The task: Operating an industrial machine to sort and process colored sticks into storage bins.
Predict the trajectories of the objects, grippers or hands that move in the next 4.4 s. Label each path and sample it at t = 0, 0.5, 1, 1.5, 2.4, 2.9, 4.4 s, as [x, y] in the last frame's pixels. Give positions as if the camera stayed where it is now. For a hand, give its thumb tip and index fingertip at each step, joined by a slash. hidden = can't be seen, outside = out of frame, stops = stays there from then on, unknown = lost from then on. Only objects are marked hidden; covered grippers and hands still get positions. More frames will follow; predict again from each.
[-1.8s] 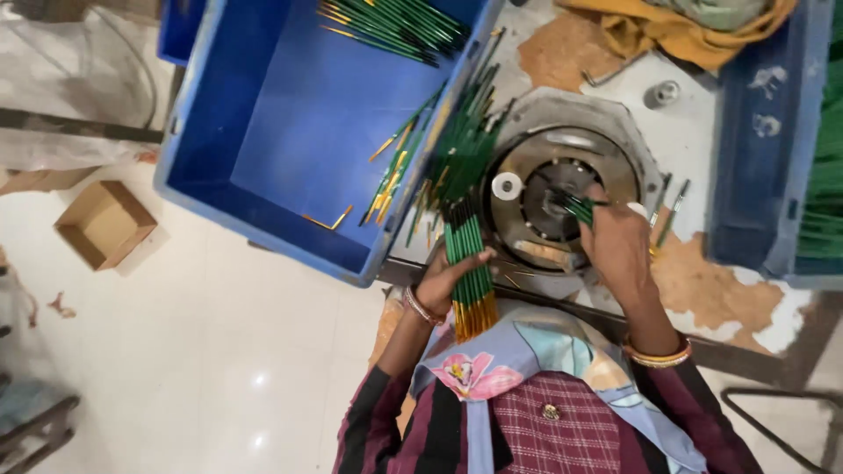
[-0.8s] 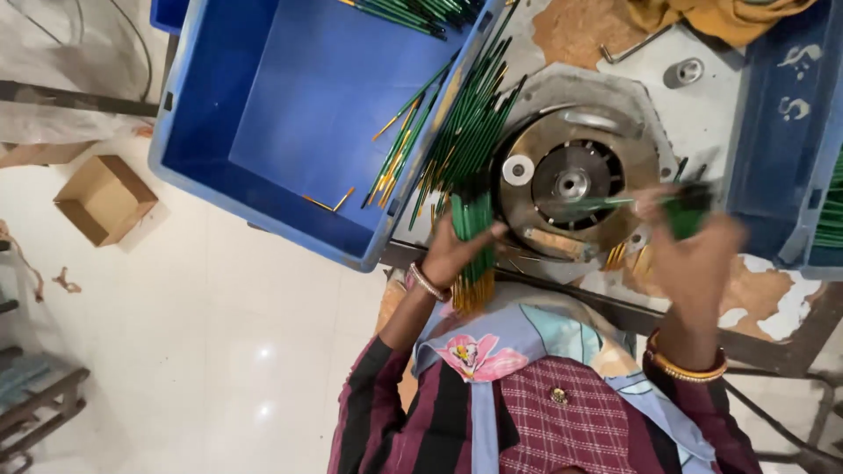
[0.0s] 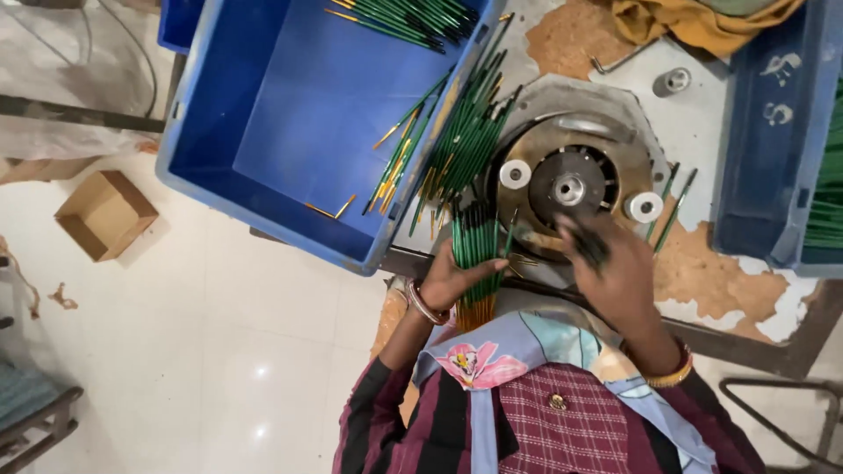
small bunch of green brushes: [589, 245] [587, 204] [577, 237] [577, 208] [544, 260] [577, 210] [582, 241]
left hand: [502, 265]/[498, 246] [487, 242]/[487, 233] [501, 261]/[497, 245] [485, 249]/[482, 236] [503, 272]/[501, 255] [480, 246]/[477, 237] [510, 263]/[503, 244]
right hand: [557, 227]/[566, 213] [598, 211]/[605, 181] [566, 238]/[568, 206] [589, 222]/[588, 187] [536, 268]/[540, 253] [575, 219]/[577, 184] [557, 241]/[560, 220]

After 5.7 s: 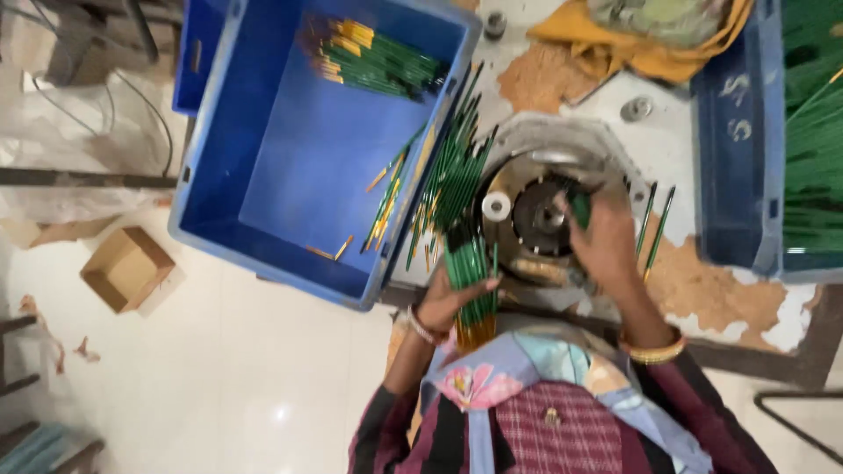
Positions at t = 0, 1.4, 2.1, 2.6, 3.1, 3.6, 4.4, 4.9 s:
small bunch of green brushes: [581, 211] [531, 266] [563, 212] [532, 264] [563, 223] [562, 264] [556, 250] [558, 244]
left hand: [492, 281]/[488, 263] [506, 287]/[504, 269] [487, 268]/[482, 255] [504, 288]/[499, 269] [486, 268]/[484, 256] [485, 270]/[483, 258] [505, 292]/[502, 268] [499, 267]/[495, 238]
right hand: [565, 212]/[580, 200] [523, 274]/[529, 258] [559, 225]/[561, 196] [531, 273]/[536, 260] [564, 230]/[568, 201] [559, 246]/[558, 225] [537, 228]/[530, 226] [540, 239]/[533, 227]

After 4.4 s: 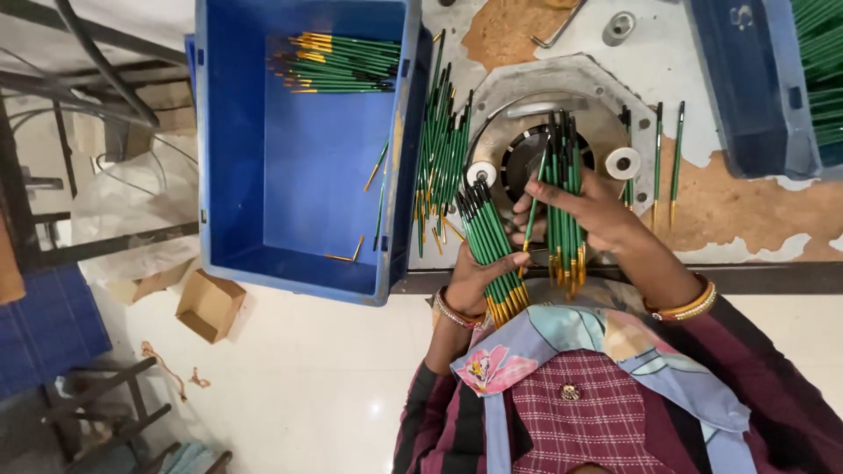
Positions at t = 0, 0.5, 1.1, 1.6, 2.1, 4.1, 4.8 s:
bundle of green brushes with gold tips: [491, 253] [487, 236] [427, 238] [309, 138] [337, 53] hidden [432, 267]
small bunch of green brushes: [564, 204] [564, 198] [825, 55] hidden hidden hidden hidden
left hand: [519, 258]/[514, 235] [510, 235]/[502, 204] [445, 221]/[433, 199] [320, 110]/[303, 101] [354, 36]/[358, 7] [283, 238]/[271, 213] [457, 253]/[458, 232]
right hand: [537, 186]/[532, 186] [541, 198]/[534, 186] [781, 69]/[825, 7] unknown

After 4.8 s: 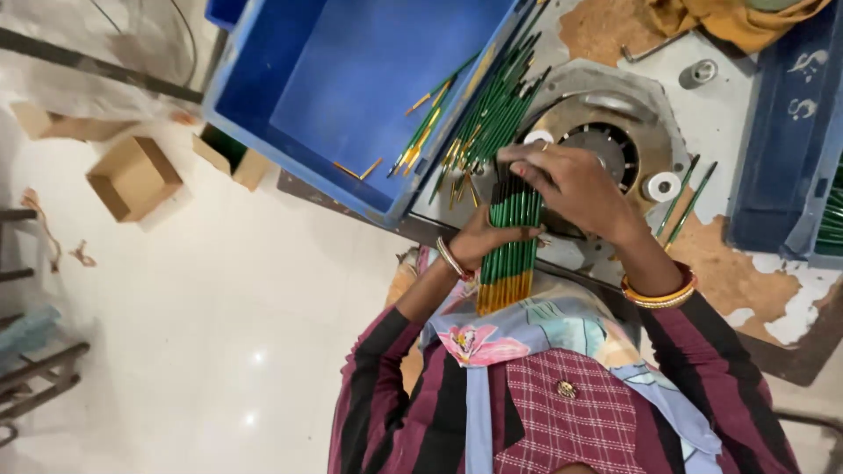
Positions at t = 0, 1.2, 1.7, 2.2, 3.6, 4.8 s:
bundle of green brushes with gold tips: [511, 237] [494, 250] [495, 246] [482, 250] [490, 248] [492, 253]
small bunch of green brushes: hidden [610, 182] [598, 219] [609, 186] [611, 204] [607, 193]
left hand: [530, 233]/[534, 214] [505, 237]/[510, 224] [523, 244]/[523, 213] [497, 222]/[500, 216] [506, 230]/[503, 210] [506, 238]/[503, 214]
right hand: [511, 180]/[500, 165] [598, 185]/[592, 180] [616, 219]/[619, 224] [604, 191]/[612, 187] [609, 206]/[613, 187] [606, 208]/[601, 184]

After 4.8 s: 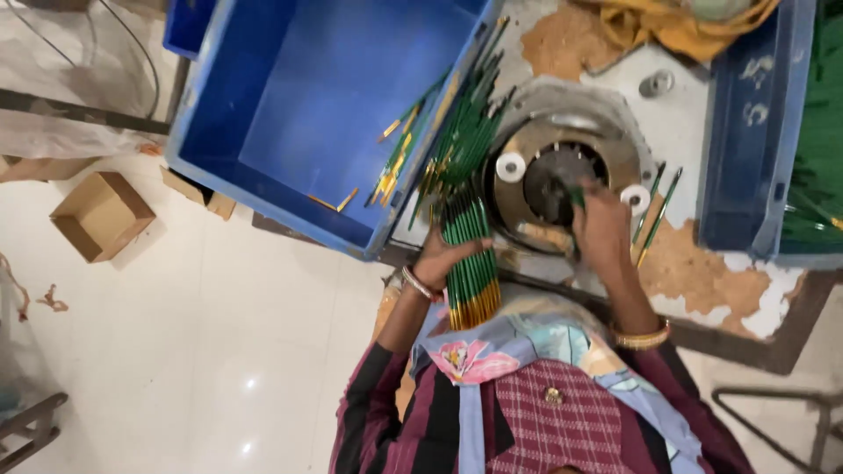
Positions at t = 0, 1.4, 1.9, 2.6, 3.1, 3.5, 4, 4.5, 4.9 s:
bundle of green brushes with gold tips: [469, 261] [478, 263] [466, 259] [476, 259] [473, 259] [472, 258] [479, 261] [476, 267] [488, 262]
small bunch of green brushes: [576, 198] [567, 230] [632, 210] [581, 214] [576, 196] [578, 204] [588, 206] [580, 208] [529, 252]
left hand: [482, 245]/[478, 221] [494, 258]/[487, 219] [473, 228]/[482, 222] [495, 252]/[492, 230] [491, 241]/[488, 226] [485, 249]/[480, 214] [496, 241]/[487, 215] [496, 255]/[483, 219] [513, 269]/[510, 234]
right hand: [575, 211]/[569, 189] [546, 238]/[551, 217] [613, 212]/[619, 192] [563, 234]/[570, 221] [583, 209]/[591, 178] [578, 214]/[580, 196] [590, 212]/[597, 190] [578, 212]/[583, 187] [536, 254]/[544, 232]

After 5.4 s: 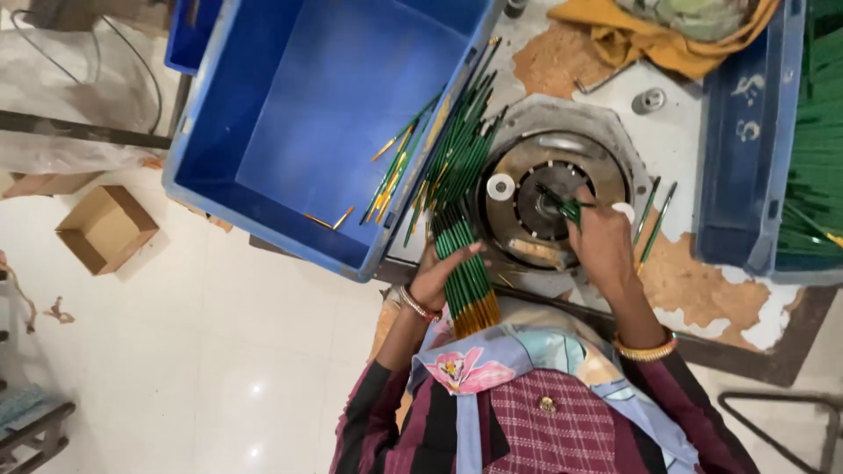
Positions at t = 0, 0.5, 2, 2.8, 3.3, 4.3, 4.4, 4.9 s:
bundle of green brushes with gold tips: [464, 270] [477, 273] [491, 268] [462, 267] [484, 266] [480, 264] [488, 272] [467, 274]
small bunch of green brushes: [569, 209] [605, 189] [619, 258] [569, 208] [540, 263] [572, 233] [538, 271] [571, 209]
left hand: [472, 250]/[473, 241] [495, 272]/[494, 256] [513, 272]/[514, 251] [473, 254]/[474, 244] [506, 272]/[503, 248] [505, 272]/[499, 258] [509, 283]/[508, 261] [477, 256]/[475, 246]
right hand: [569, 219]/[576, 196] [573, 204]/[588, 190] [577, 261]/[572, 261] [571, 219]/[576, 198] [538, 256]/[544, 240] [553, 243]/[561, 236] [542, 267]/[549, 262] [574, 219]/[580, 187]

